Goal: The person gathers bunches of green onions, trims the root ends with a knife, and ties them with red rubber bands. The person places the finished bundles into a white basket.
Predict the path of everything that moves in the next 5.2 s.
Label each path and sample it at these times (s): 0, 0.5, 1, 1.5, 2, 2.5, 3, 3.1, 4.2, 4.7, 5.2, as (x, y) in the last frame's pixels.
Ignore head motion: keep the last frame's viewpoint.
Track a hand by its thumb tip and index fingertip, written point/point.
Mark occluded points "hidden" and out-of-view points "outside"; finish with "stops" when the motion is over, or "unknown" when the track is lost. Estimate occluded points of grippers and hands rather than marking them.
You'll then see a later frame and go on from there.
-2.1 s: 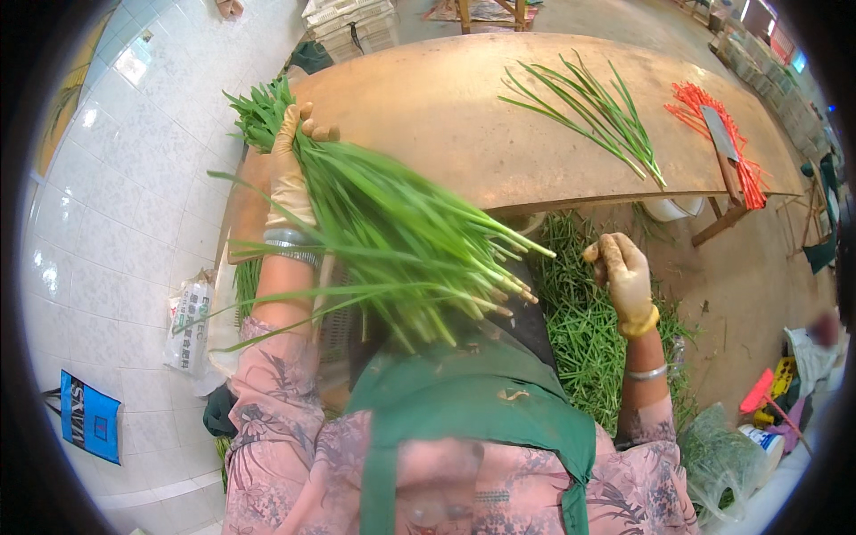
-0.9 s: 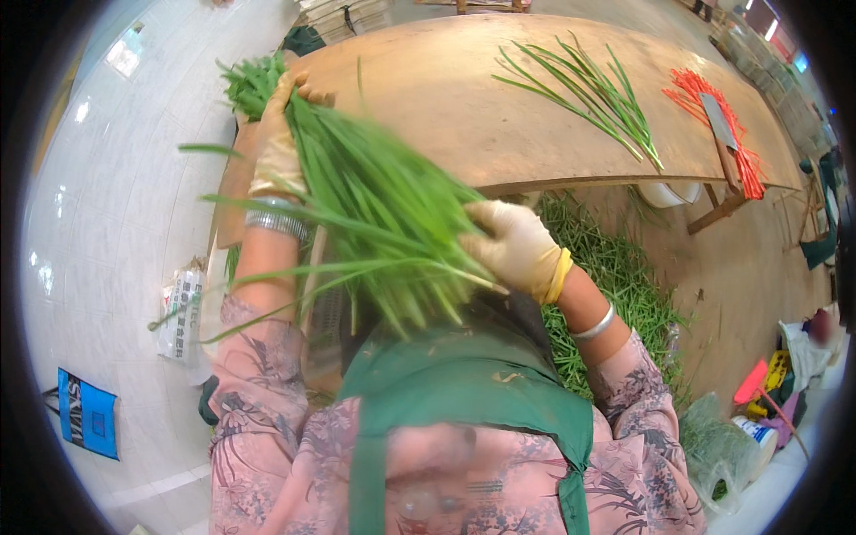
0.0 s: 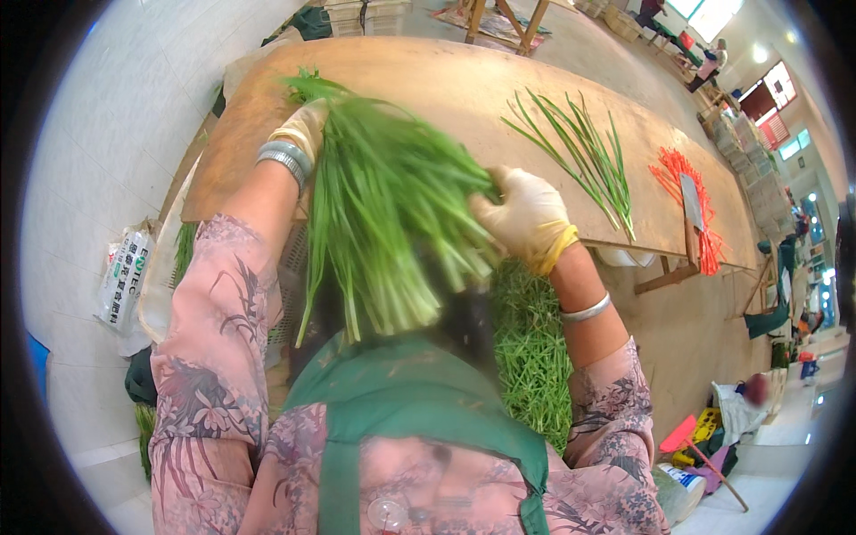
bunch of green onions: (381, 194) (408, 194) (400, 189) (401, 188) (417, 197) (393, 193) (399, 189) (402, 188) (403, 187) (409, 190) (388, 191)
right hand: (474, 199)/(488, 185) (580, 238)/(574, 254) (514, 218)/(513, 174) (433, 261)/(421, 234) (535, 372)/(539, 363) (433, 264)/(425, 233) (432, 280)/(424, 263) (420, 285)/(427, 274) (417, 280)/(420, 255) (496, 361)/(489, 353) (480, 208)/(498, 173)

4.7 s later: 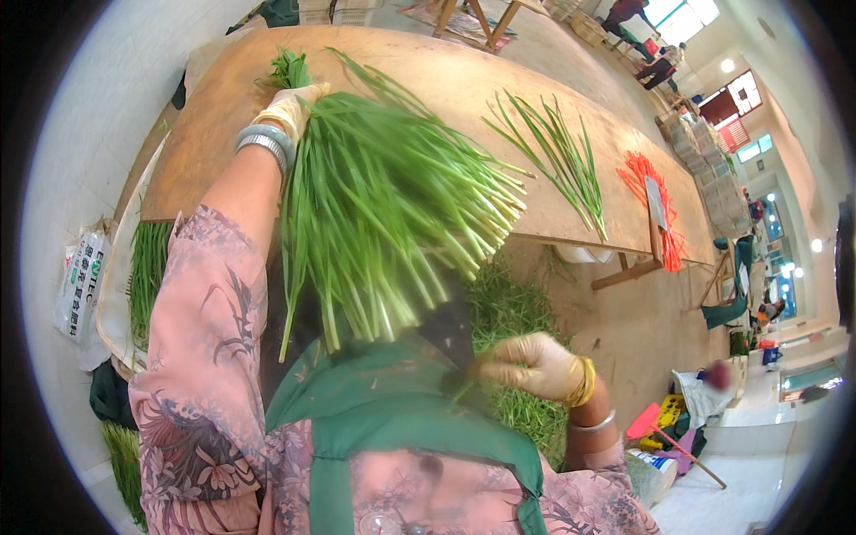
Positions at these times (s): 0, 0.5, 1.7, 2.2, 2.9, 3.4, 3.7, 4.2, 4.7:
bunch of green onions: (374, 187) (359, 187) (372, 188) (372, 183) (381, 183) (378, 194) (396, 184) (375, 196) (368, 195)
single green onion stalk: hidden hidden hidden hidden hidden hidden (502, 284) (516, 325) (690, 259)
left hand: (313, 86)/(319, 103) (312, 87)/(315, 102) (341, 81)/(330, 94) (352, 83)/(332, 93) (353, 87)/(332, 93) (350, 87)/(328, 95) (345, 86)/(335, 96) (336, 86)/(335, 100) (320, 87)/(326, 103)
right hand: (484, 361)/(474, 353) (459, 207)/(479, 171) (449, 207)/(447, 188) (464, 211)/(468, 177) (465, 223)/(463, 196) (487, 252)/(489, 236) (543, 338)/(538, 323) (563, 381)/(556, 370) (741, 300)/(732, 278)

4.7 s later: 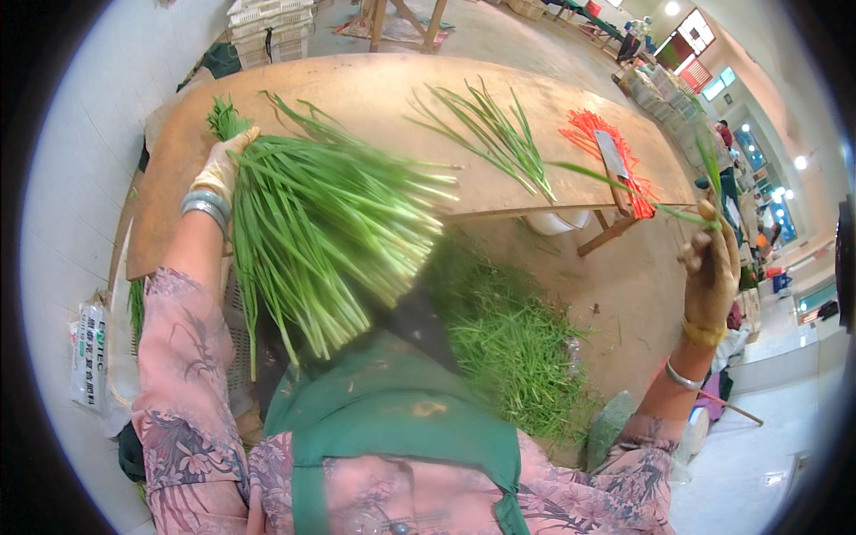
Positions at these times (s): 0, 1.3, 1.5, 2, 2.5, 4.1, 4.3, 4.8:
bunch of green onions: (321, 214) (281, 234) (278, 231) (287, 246) (283, 243) (446, 136) (432, 154) (425, 137)
single green onion stalk: (642, 198) (511, 166) (511, 166) (511, 166) (511, 166) hidden hidden hidden
left hand: (256, 127)/(266, 140) (240, 125)/(248, 130) (244, 124)/(251, 130) (252, 130)/(259, 135) (251, 129)/(251, 133) (453, 8)/(419, 27) (338, 74)/(327, 80) (210, 352)/(216, 343)
right hand: (714, 228)/(700, 208) (418, 256)/(416, 269) (364, 264)/(367, 274) (433, 260)/(432, 262) (489, 273)/(494, 284) (498, 183)/(506, 142) (509, 171)/(520, 143) (397, 186)/(381, 161)

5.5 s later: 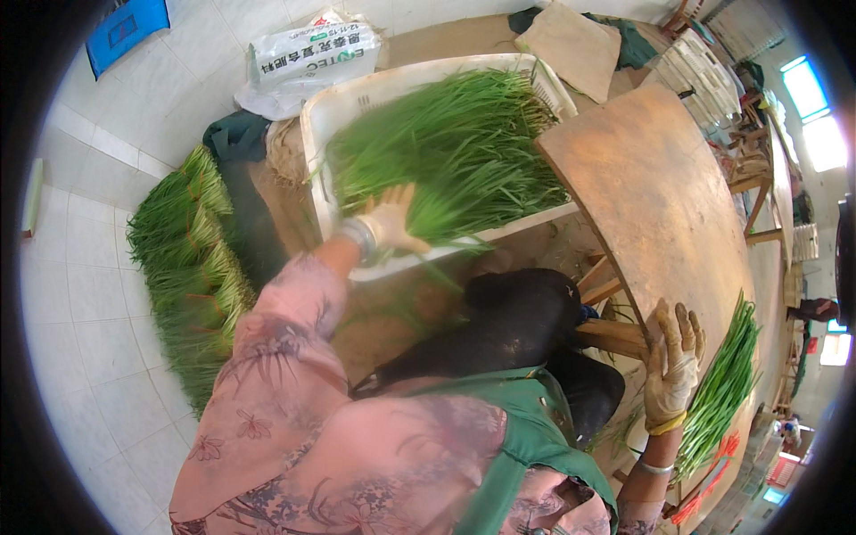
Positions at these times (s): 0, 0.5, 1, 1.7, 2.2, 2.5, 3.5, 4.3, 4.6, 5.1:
bunch of green onions: (448, 201) (436, 204) (458, 190) (445, 238) (442, 243) (413, 209) (650, 415) (779, 386) (784, 370) (776, 317)
left hand: (421, 251)/(405, 185) (399, 245)/(411, 188) (400, 221)/(408, 166) (420, 255)/(428, 265) (396, 260)/(416, 263) (425, 267)/(442, 246) (540, 447)/(619, 372) (802, 396)/(805, 366) (822, 374)/(823, 353) unknown
right hand: (667, 345)/(667, 315) (666, 330)/(668, 303) (665, 331)/(666, 304) (440, 250)/(419, 246) (427, 285)/(462, 259) (404, 304)/(460, 242) (726, 422)/(734, 358) unknown

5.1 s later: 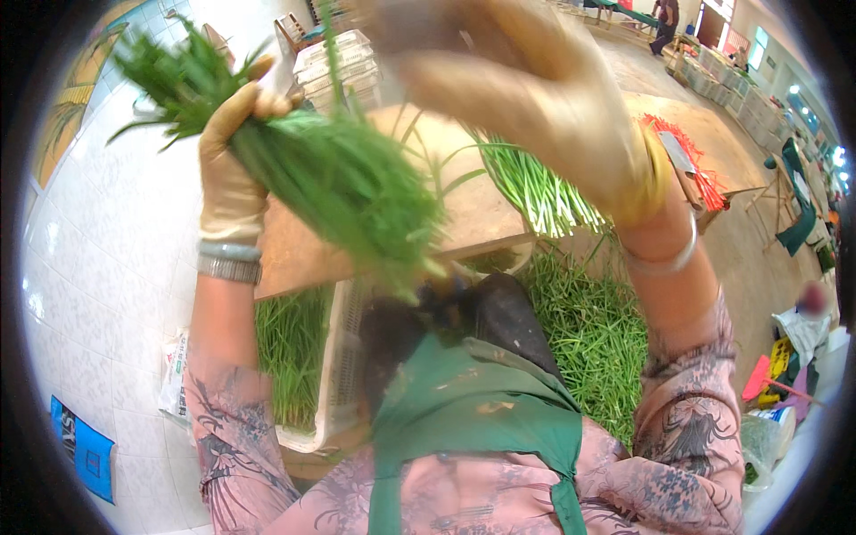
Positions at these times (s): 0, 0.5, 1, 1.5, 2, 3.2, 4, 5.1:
bunch of green onions: (321, 167) (362, 243) (397, 275) (447, 300) (389, 289) (375, 250) (406, 249) (392, 244)
left hand: (244, 92)/(271, 74) (182, 156)/(226, 103) (197, 176)/(209, 165) (165, 183)/(178, 171) (196, 156)/(213, 134) (318, 170)/(334, 178) (326, 181)/(340, 192) (310, 208)/(301, 209)
right hand: (420, 138)/(395, 40) (416, 283)/(425, 218) (531, 339)/(529, 318) (477, 286)/(483, 196) (529, 346)/(518, 339) (526, 317)/(522, 336) (516, 306)/(514, 307) (477, 311)/(472, 284)

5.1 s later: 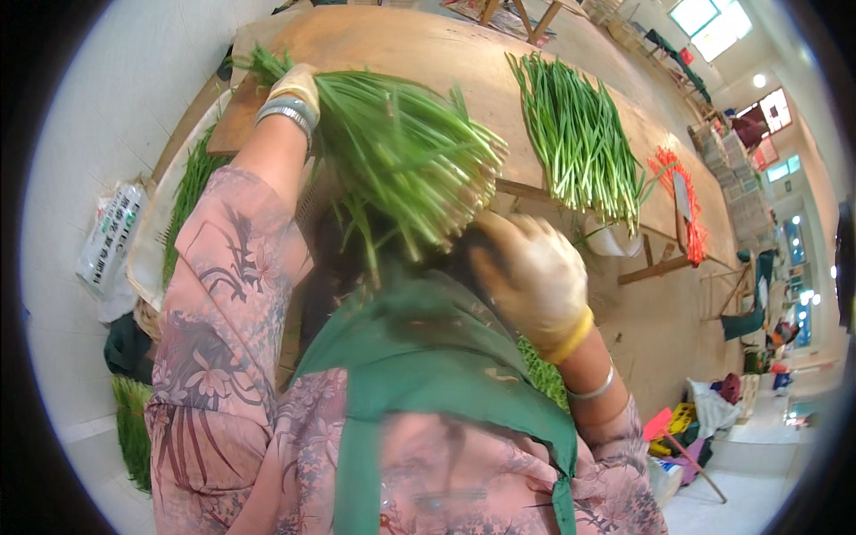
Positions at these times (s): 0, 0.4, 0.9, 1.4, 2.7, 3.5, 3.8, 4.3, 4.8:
bunch of green onions: (395, 147) (370, 120) (365, 122) (375, 135) (378, 108) (422, 59) (422, 59) (463, 73) (461, 98)
single green onion stalk: hidden hidden hidden (390, 210) (610, 122) (501, 37) (485, 30) hidden hidden
left hand: (321, 78)/(307, 77) (285, 72)/(295, 85) (289, 72)/(304, 79) (294, 70)/(307, 83) (297, 49)/(312, 61) (267, 109)/(289, 72) (409, 96)/(471, 62) (428, 113)/(463, 58) (397, 144)/(459, 75)
right hand: (483, 249)/(490, 219) (379, 156)/(401, 146) (393, 156)/(397, 153) (498, 245)/(498, 234) (698, 224)/(696, 199) (452, 103)/(444, 95) (447, 110)/(444, 97) (551, 332)/(551, 321) (402, 251)/(409, 243)

